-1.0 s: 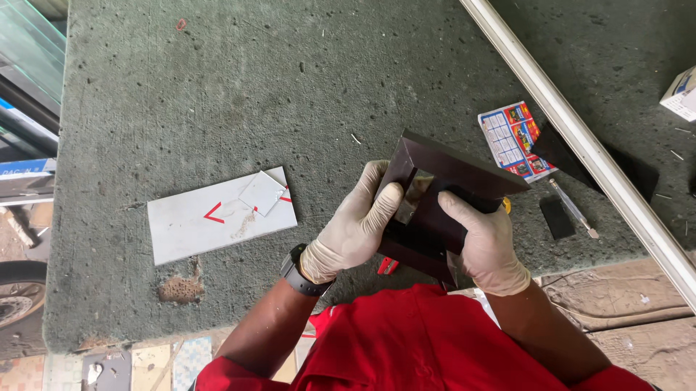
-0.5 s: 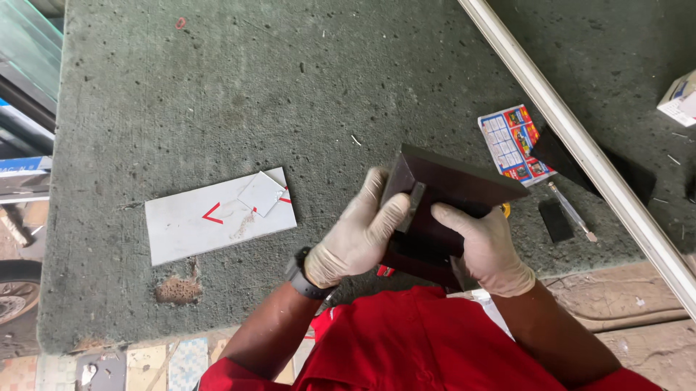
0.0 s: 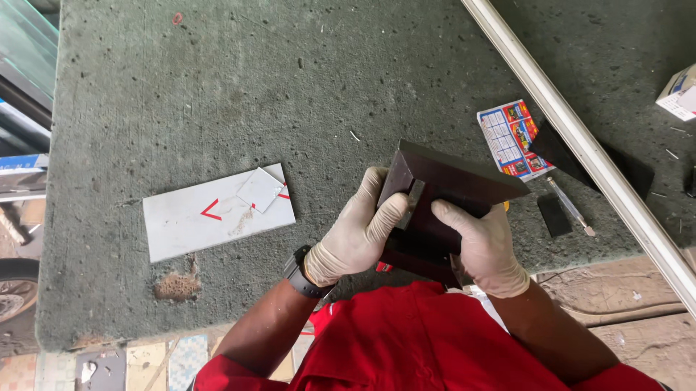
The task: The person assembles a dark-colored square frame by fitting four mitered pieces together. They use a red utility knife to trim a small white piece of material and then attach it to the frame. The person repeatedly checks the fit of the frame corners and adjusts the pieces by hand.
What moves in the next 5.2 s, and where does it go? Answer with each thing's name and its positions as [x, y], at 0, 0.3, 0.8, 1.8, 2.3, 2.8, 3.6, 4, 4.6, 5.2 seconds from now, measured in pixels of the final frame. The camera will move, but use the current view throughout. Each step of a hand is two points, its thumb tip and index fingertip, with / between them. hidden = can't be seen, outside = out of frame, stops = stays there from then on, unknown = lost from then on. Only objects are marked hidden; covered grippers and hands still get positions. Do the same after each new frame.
dark brown mitered frame with glass pane: [442, 212] [439, 215] [437, 216] [439, 211] [427, 209] [433, 213] [436, 222] [430, 164] [403, 179] [410, 194]
left hand: [405, 204]/[404, 190] [400, 207]/[395, 191] [407, 215]/[396, 201] [414, 204]/[397, 178] [388, 180]/[401, 172] [397, 182]/[404, 170] [404, 199]/[400, 177] [445, 280]/[431, 167] [392, 168]/[392, 139] [404, 191]/[399, 173]
right hand: [421, 208]/[447, 183] [416, 228]/[429, 206] [412, 214]/[426, 198] [411, 213]/[423, 194] [474, 212]/[434, 191] [490, 208]/[453, 187] [493, 219]/[456, 190] [464, 142]/[422, 140] [398, 211]/[411, 135] [404, 218]/[410, 144]

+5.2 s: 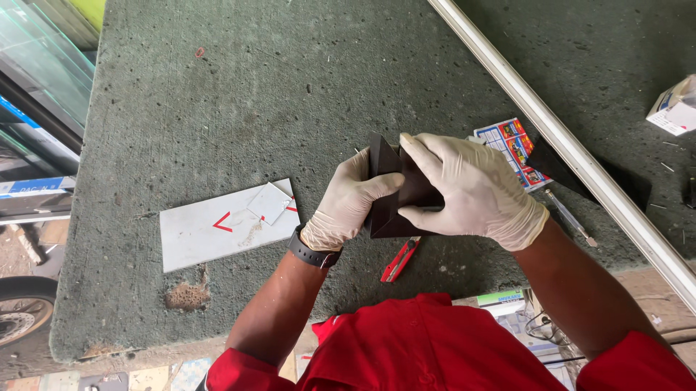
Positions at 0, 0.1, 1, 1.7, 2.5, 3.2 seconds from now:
left hand: [403, 186]/[398, 171] [402, 187]/[399, 174] [415, 185]/[408, 165] [383, 169]/[386, 150] [401, 186]/[396, 165] [410, 186]/[396, 183]
right hand: [404, 213]/[407, 143] [404, 213]/[409, 145] [410, 211]/[407, 151] [421, 256]/[422, 127] [425, 238]/[424, 137] [403, 236]/[411, 150]

